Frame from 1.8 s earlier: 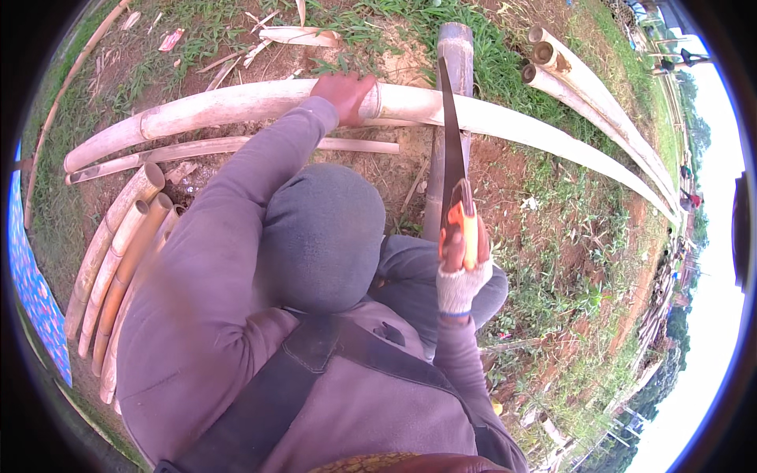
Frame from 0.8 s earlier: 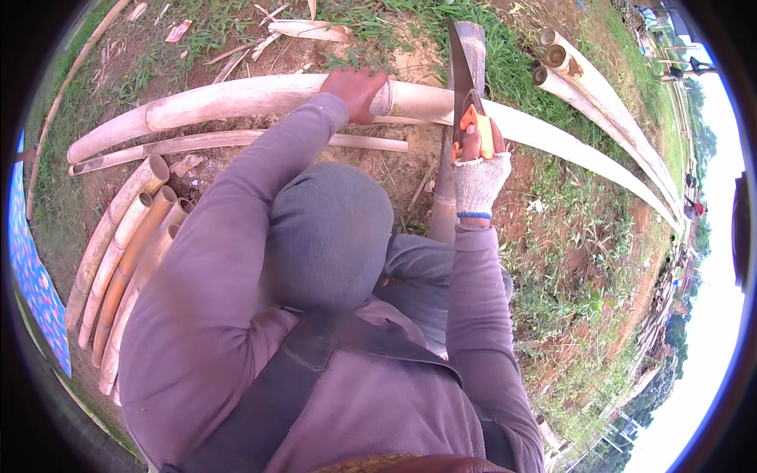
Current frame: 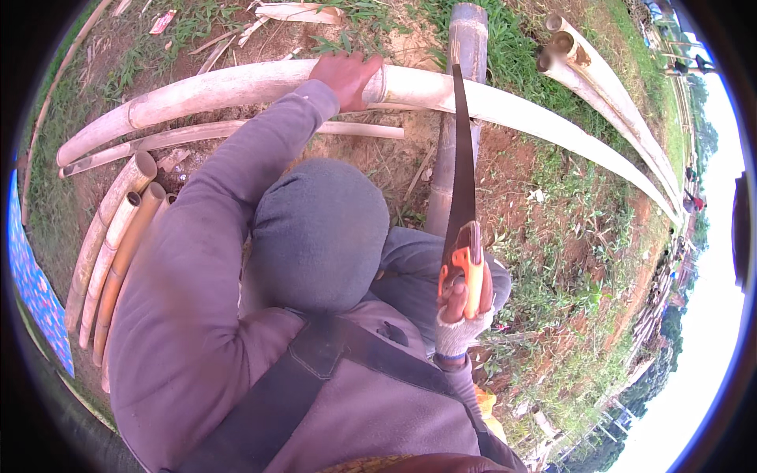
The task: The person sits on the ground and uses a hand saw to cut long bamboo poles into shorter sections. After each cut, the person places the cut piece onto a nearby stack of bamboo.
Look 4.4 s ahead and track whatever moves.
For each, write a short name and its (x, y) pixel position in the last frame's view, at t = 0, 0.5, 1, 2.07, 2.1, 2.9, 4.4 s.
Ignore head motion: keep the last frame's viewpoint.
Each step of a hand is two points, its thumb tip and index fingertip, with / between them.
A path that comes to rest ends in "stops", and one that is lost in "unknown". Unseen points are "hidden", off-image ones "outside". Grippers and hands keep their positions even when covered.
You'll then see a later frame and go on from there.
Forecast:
hand saw with orange handle: (464, 213) (470, 83) (465, 221) (464, 170) (463, 193) (465, 137) (468, 179)
long pale bamboo pole: (544, 123) (558, 130) (545, 122) stops
right hand: (463, 282)/(476, 258) (467, 133)/(480, 128) (465, 298)/(464, 300) (462, 235)/(465, 235) (459, 261)/(460, 261) (469, 185)/(471, 185) (465, 244)/(474, 244)

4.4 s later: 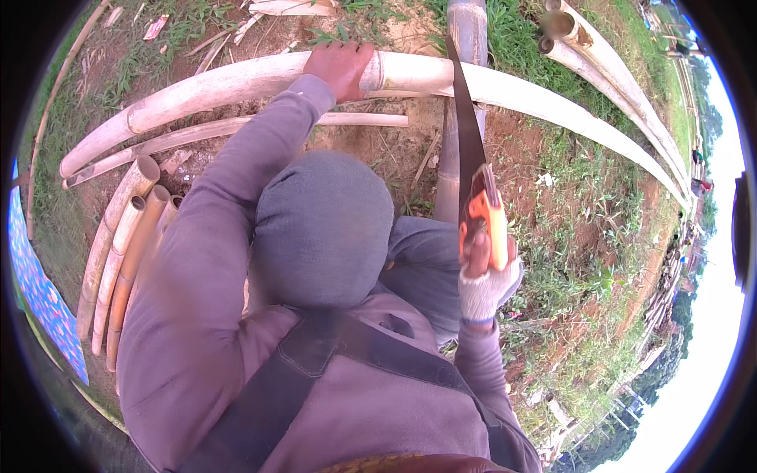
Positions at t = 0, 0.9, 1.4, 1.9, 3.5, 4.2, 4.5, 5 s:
hand saw with orange handle: (474, 166) (471, 81) (468, 118) (476, 169) (463, 197) (469, 93) (469, 134) (465, 88)
right hand: (474, 232)/(483, 232) (477, 104)/(479, 115) (474, 161)/(476, 164) (478, 231)/(486, 226) (454, 237)/(461, 234) (464, 170)/(472, 166) (473, 181)/(479, 183) (466, 129)/(474, 126)

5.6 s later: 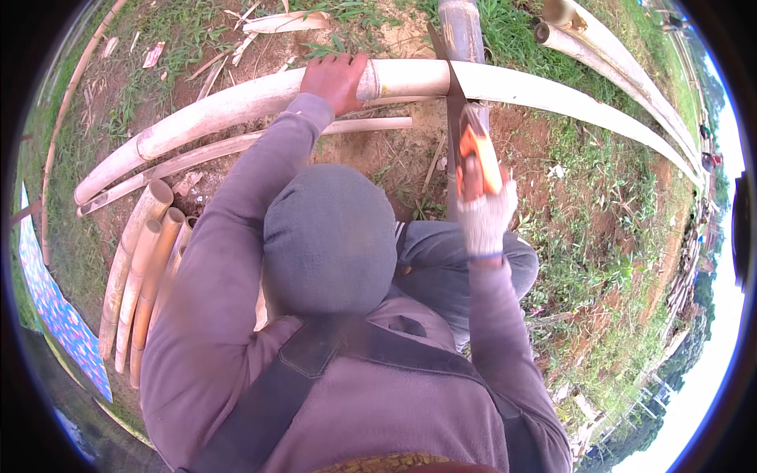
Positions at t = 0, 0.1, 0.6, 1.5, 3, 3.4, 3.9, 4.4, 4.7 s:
hand saw with orange handle: (466, 118) (472, 194) (464, 131) (464, 101) (474, 210) (467, 154) (461, 147) (542, 270) (518, 284)
thick pale bamboo section: (242, 102) (252, 102) (249, 98) (265, 91) (263, 97) (257, 97) (261, 93) (160, 205) (137, 288)
left hand: (356, 103)/(360, 63) (355, 103)/(358, 64) (354, 104)/(358, 64) (360, 104)/(365, 63) (354, 106)/(357, 67) (353, 103)/(359, 64) (332, 104)/(337, 63) (325, 143)/(333, 78) (324, 175)/(319, 121)
right hand: (468, 166)/(476, 163) (475, 244)/(482, 243) (471, 180)/(475, 180) (467, 138)/(470, 143) (475, 252)/(483, 249) (467, 203)/(474, 202) (458, 189)/(465, 186) (530, 267)/(537, 274) (548, 213)/(548, 212)

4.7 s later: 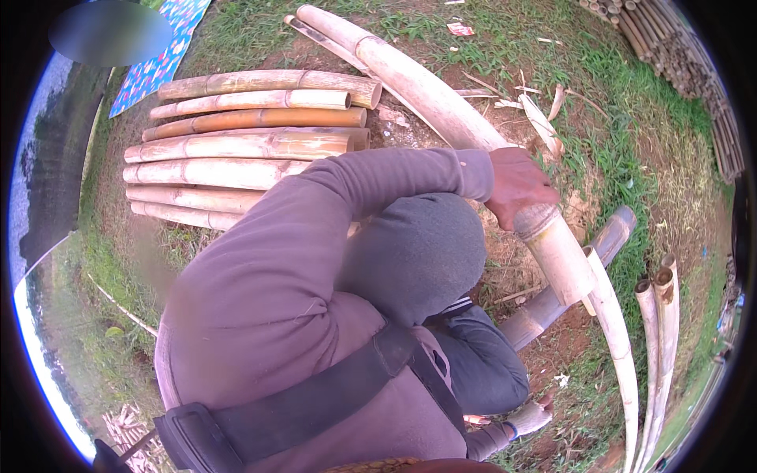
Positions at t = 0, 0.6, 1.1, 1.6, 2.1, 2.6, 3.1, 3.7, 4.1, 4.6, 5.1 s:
thick pale bamboo section: (455, 122) (405, 92) (403, 102) (315, 86) (234, 92) (248, 97) (248, 97) (248, 97) (248, 97) hidden hidden
left hand: (509, 227)/(542, 204) (416, 89)/(409, 100) (417, 86)/(419, 97) (338, 80)/(340, 91) (370, 101)/(356, 77) (415, 130)/(415, 107) (350, 95)/(358, 91) (380, 103)/(382, 104) (377, 104)/(379, 101) (550, 188)/(561, 184) (491, 166)/(506, 156)
right hand: (546, 392)/(542, 394) (584, 293)/(586, 283) (588, 280)/(584, 269) (572, 199)/(561, 197) (429, 154)/(442, 139) (499, 281)/(508, 275) (488, 274)/(496, 269) (479, 278)/(490, 272) (474, 273)/(485, 273) (547, 331)/(551, 334) (537, 313)/(544, 314)

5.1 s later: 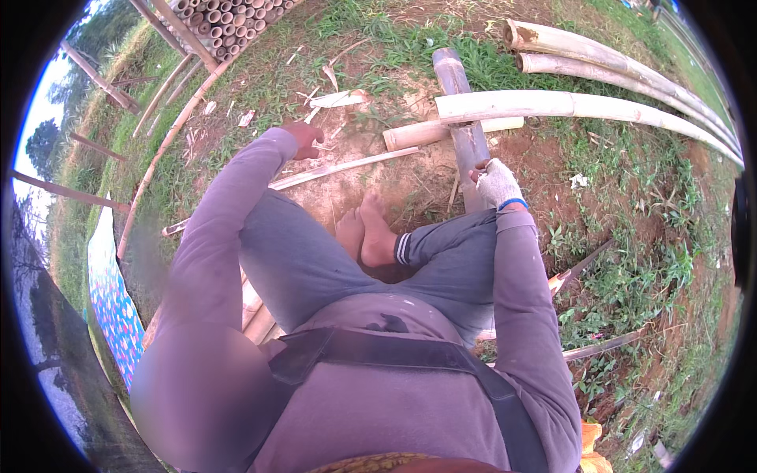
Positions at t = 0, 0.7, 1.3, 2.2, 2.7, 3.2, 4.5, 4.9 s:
long pale bamboo pole: (585, 105) (585, 105) (572, 105) (591, 101) (528, 85) (418, 89) (295, 105) (295, 105)
thin split bamboo stick: (302, 176) (302, 176) (302, 176) (302, 176) (302, 176) (302, 176) (286, 194) (281, 164)
left hand: (314, 159)/(319, 144) (321, 147)/(325, 129) (366, 140)/(374, 122) (485, 125)/(489, 93) (344, 140)/(363, 99) (208, 180)/(192, 168) (305, 188)/(301, 173) (309, 160)/(295, 156)
right hand: (470, 176)/(479, 169) (474, 174)/(483, 166) (498, 135)/(498, 106) (455, 211)/(460, 210) (545, 143)/(542, 155) (462, 94)/(449, 99) (417, 161)/(411, 145) (407, 146)/(398, 129)

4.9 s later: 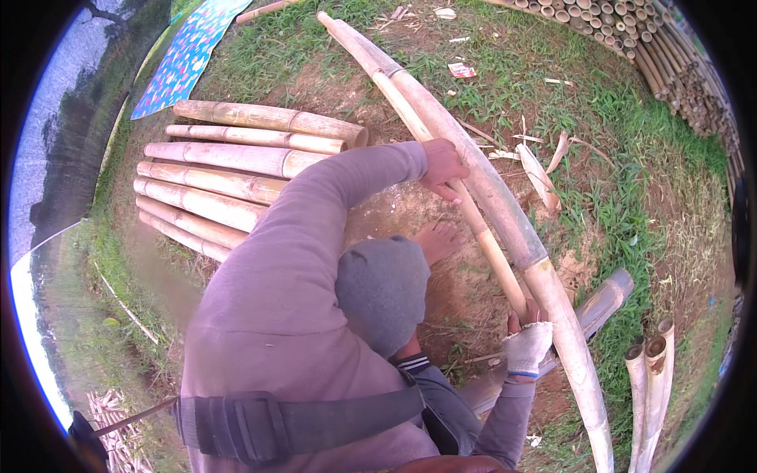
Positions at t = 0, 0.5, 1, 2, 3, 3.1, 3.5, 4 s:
hand saw with orange handle: hidden hidden hidden outside outside (546, 459) (555, 382) (552, 380)
long pale bamboo pole: (518, 231) (518, 231) (560, 268) (579, 389) (584, 414) (582, 377) (585, 374) (583, 364)
thin split bamboo stick: (435, 154) (445, 150) (498, 177) (574, 368) (561, 320) (538, 253) (526, 234) (525, 229)
left hand: (455, 203)/(451, 177) (463, 188)/(457, 165) (476, 178)/(481, 153) (508, 280)/(556, 253) (519, 279)/(556, 266) (520, 279)/(557, 267) (521, 284)/(557, 272) (524, 283)/(556, 273)
right hand: (514, 316)/(529, 300) (523, 301)/(537, 286) (539, 290)/(554, 275) (436, 439)/(441, 451) outside (495, 453)/(503, 457) (501, 381)/(525, 389) (498, 379)/(521, 384)

